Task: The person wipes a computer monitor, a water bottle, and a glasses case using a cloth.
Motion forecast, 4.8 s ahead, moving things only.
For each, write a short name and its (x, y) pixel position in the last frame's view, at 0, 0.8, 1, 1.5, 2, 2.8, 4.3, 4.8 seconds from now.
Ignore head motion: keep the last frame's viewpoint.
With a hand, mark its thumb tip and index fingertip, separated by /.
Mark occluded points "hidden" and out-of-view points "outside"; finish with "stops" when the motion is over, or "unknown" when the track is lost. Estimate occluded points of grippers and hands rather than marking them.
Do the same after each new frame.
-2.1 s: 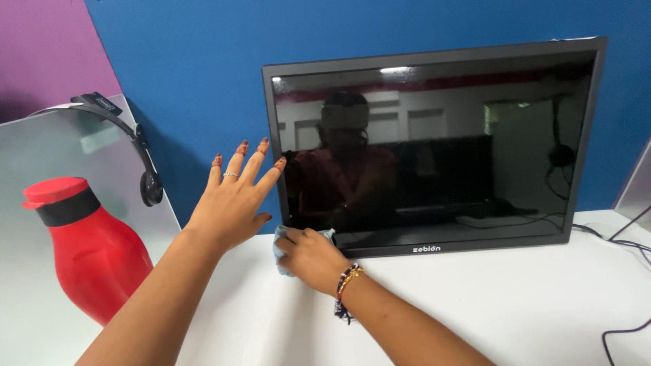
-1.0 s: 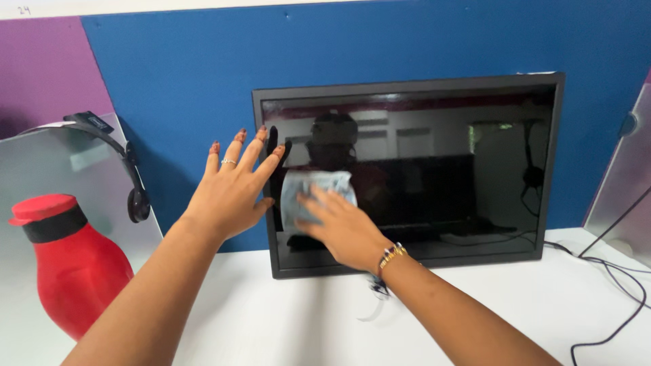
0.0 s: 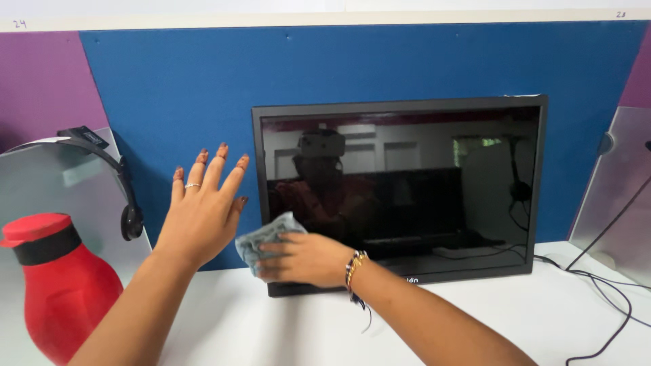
light blue cloth: (267, 242) (417, 108) (479, 109) (498, 173) (447, 120) (516, 199) (496, 289) (373, 290)
left hand: (241, 201)/(243, 158) (349, 189)/(352, 140) (370, 195)/(362, 144) (378, 200)/(369, 148) (377, 182)/(367, 130) (368, 233)/(385, 160) (298, 272)/(310, 218) (268, 300)/(274, 250)
right hand: (285, 277)/(257, 276) (433, 136)/(408, 104) (486, 135)/(473, 101) (498, 203)/(494, 174) (435, 161)/(423, 121) (519, 225)/(515, 194) (478, 313)/(489, 285) (327, 313)/(354, 283)

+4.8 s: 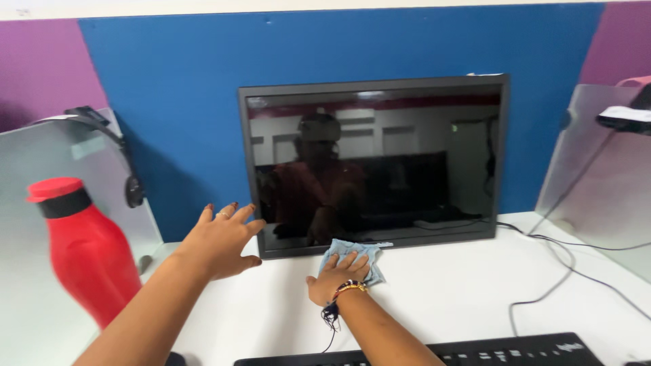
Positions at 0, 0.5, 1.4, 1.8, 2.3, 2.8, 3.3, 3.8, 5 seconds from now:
light blue cloth: (352, 259) (275, 261) (449, 231) (487, 223) (336, 244) (279, 256) (443, 239) (495, 229) (374, 236)
left hand: (254, 263)/(260, 221) (241, 256)/(247, 223) (294, 285)/(264, 250) (298, 288)/(267, 247) (262, 266)/(249, 244) (259, 241)/(256, 233) (340, 250)/(326, 235) (309, 261)/(298, 252) (352, 251)/(350, 233)
right hand: (309, 278)/(335, 254) (244, 290)/(253, 262) (447, 235)/(448, 237) (469, 233)/(471, 232) (315, 262)/(314, 262) (300, 269)/(277, 265) (463, 243)/(445, 243) (478, 244)/(477, 242) (385, 224)/(359, 220)

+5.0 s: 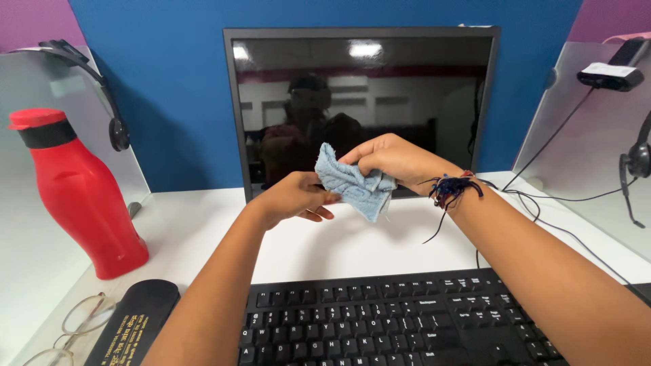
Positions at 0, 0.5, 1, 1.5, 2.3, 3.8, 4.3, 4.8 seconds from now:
light blue cloth: (352, 183) (366, 182) (396, 188) (333, 207) (256, 156) (172, 290) outside hidden
left hand: (332, 199)/(332, 186) (338, 202)/(346, 204) (307, 191)/(316, 190) (178, 200)/(188, 203) (283, 204)/(294, 211) (94, 305)/(105, 323) outside outside
right hand: (362, 172)/(339, 169) (377, 169)/(358, 163) (406, 177)/(388, 171) (338, 195)/(322, 188) (274, 148)/(259, 139) (173, 265)/(155, 285) outside unknown

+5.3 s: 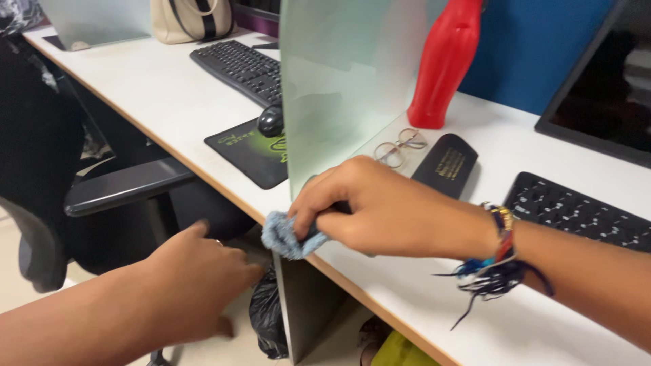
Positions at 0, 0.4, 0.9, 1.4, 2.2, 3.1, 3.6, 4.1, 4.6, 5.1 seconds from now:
light blue cloth: (292, 235) (527, 132) (587, 186) (493, 143) (461, 126) (463, 107) (448, 102) (448, 110) (449, 117) (450, 124)
red water bottle: (446, 56) (446, 56) (446, 56) (446, 56) (446, 56) (446, 56) (447, 70) (457, 37) stops
left hand: (245, 298)/(229, 282) (453, 194)/(442, 165) (486, 158)/(475, 136) (466, 151)/(471, 134) (466, 190)/(450, 159) (463, 76)/(442, 22) (453, 92)/(424, 39) (462, 59)/outside (465, 54)/outside (463, 52)/outside
right hand: (333, 222)/(307, 235) (539, 115)/(511, 117) (561, 208)/(565, 192) (485, 160)/(474, 149) (462, 134)/(456, 131) (476, 114)/(466, 104) (456, 108)/(453, 104) (432, 108)/(433, 98) (423, 121)/(424, 127) (423, 128)/(415, 114)

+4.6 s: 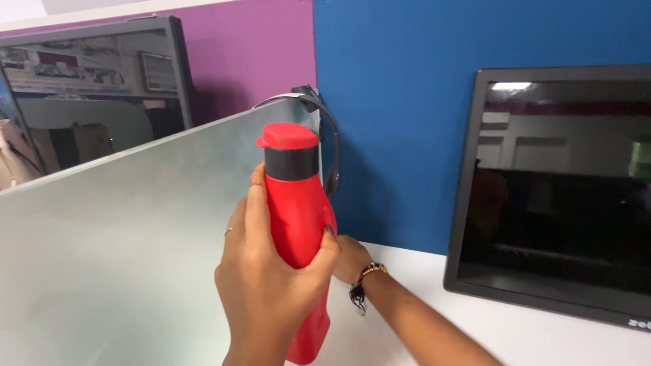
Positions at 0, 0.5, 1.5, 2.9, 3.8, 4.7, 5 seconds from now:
light blue cloth: (353, 245) (357, 250) (337, 248) (503, 325) outside outside outside
red water bottle: (299, 239) (297, 238) (300, 237) (427, 255) (588, 311) outside outside
left hand: (328, 232)/(258, 167) (324, 230)/(258, 164) (329, 231)/(261, 165) (461, 234)/(393, 165) (641, 304)/(550, 201) outside outside
right hand: (327, 251)/(331, 256) (328, 265)/(314, 247) (335, 255)/(333, 253) (548, 327)/(495, 322) outside outside outside

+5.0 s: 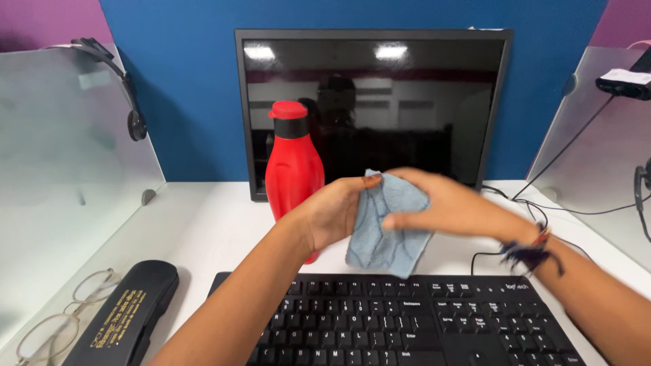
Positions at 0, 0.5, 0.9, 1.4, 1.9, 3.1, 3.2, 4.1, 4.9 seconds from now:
light blue cloth: (389, 224) (403, 161) (319, 157) (312, 135) (313, 145) (308, 166) (319, 190) (323, 175) (323, 178)
left hand: (377, 177)/(398, 190) (282, 94)/(276, 91) (287, 100)/(304, 107) (293, 102)/(307, 107) (288, 94)/(298, 100) (281, 96)/(299, 101) (280, 102)/(299, 105) (285, 91)/(299, 93) (287, 69)/(307, 107)
right hand: (387, 218)/(380, 186) (403, 153)/(403, 141) (319, 170)/(316, 149) (311, 150)/(313, 135) (302, 134)/(314, 135) (320, 126)/(309, 144) (328, 150)/(311, 162) (317, 135)/(306, 143) (306, 138)/(294, 155)

